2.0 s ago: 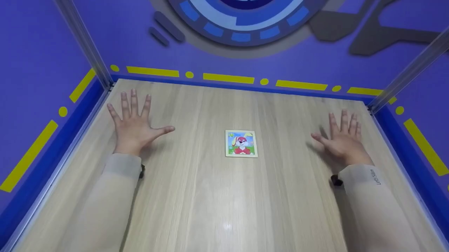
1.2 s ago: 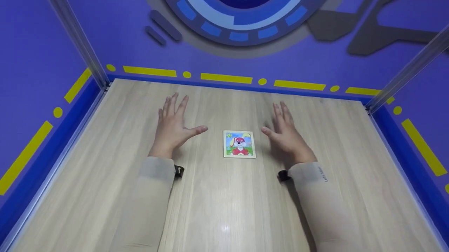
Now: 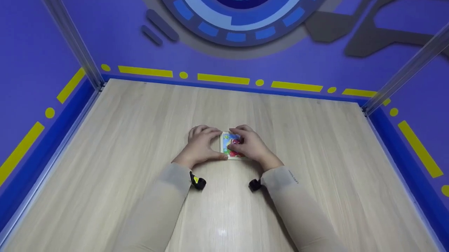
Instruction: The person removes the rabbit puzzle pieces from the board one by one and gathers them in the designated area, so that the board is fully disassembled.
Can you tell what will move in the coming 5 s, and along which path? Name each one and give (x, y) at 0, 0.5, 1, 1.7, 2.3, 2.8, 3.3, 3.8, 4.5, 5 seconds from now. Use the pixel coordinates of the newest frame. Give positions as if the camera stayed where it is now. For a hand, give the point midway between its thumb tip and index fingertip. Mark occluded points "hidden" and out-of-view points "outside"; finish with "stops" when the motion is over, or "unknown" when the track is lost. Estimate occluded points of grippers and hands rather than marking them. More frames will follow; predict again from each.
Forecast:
blue-green puzzle piece with yellow spots: (227, 137) (227, 137) (227, 137) (227, 137) (227, 137) (228, 137) (227, 137) (235, 131) (266, 119) (271, 122)
right hand: (231, 140) (230, 144) (230, 144) (230, 144) (230, 141) (231, 140) (230, 139) (240, 132) (271, 121) (277, 123)

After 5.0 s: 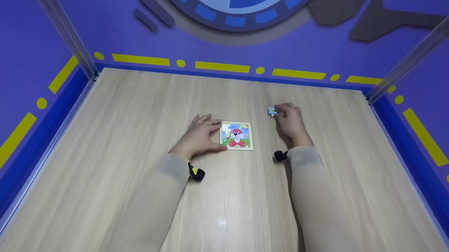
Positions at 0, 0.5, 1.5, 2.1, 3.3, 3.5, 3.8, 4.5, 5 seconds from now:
blue and red puzzle piece: (236, 127) (236, 127) (236, 127) (235, 128) (235, 127) (236, 126) (250, 118) (288, 111) (290, 112)
right hand: (278, 112) (274, 111) (238, 123) (235, 132) (236, 130) (238, 127) (252, 120) (289, 113) (291, 115)

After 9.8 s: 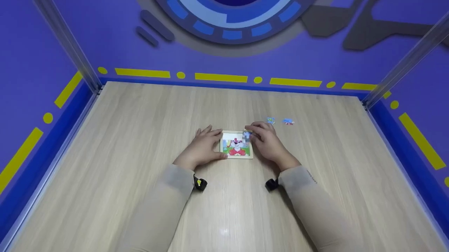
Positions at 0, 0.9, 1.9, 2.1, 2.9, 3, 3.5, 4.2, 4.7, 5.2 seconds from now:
blue puzzle piece with yellow sun: (246, 135) (288, 122) (304, 122) stops
right hand: (250, 134) (291, 123) (308, 123) (309, 123) (296, 120) (291, 119) (255, 123) (238, 133) (234, 144) (234, 145)

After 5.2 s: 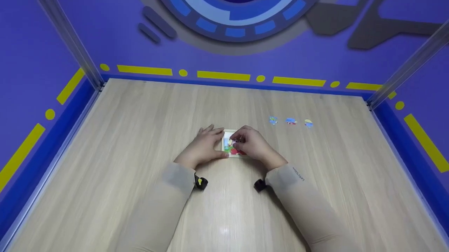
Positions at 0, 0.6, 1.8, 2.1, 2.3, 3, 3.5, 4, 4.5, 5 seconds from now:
blue puzzle piece with yellow rabbit ear: (229, 142) (229, 142) (232, 139) (237, 135) (240, 132) (266, 128) (274, 133) stops
right hand: (235, 144) (235, 144) (237, 142) (241, 138) (245, 135) (269, 131) (277, 136) (277, 135) (272, 124) (245, 138)

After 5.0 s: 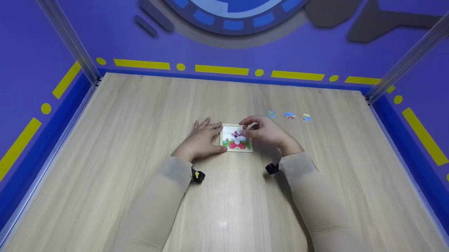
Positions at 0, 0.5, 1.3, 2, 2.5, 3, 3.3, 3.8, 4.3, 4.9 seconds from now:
rabbit face puzzle piece: (236, 137) (237, 136) (236, 135) (236, 135) (245, 137) (274, 130) (287, 129) (293, 129) stops
right hand: (244, 132) (239, 139) (239, 139) (239, 136) (249, 138) (276, 131) (290, 130) (296, 130) (296, 129) (257, 124)

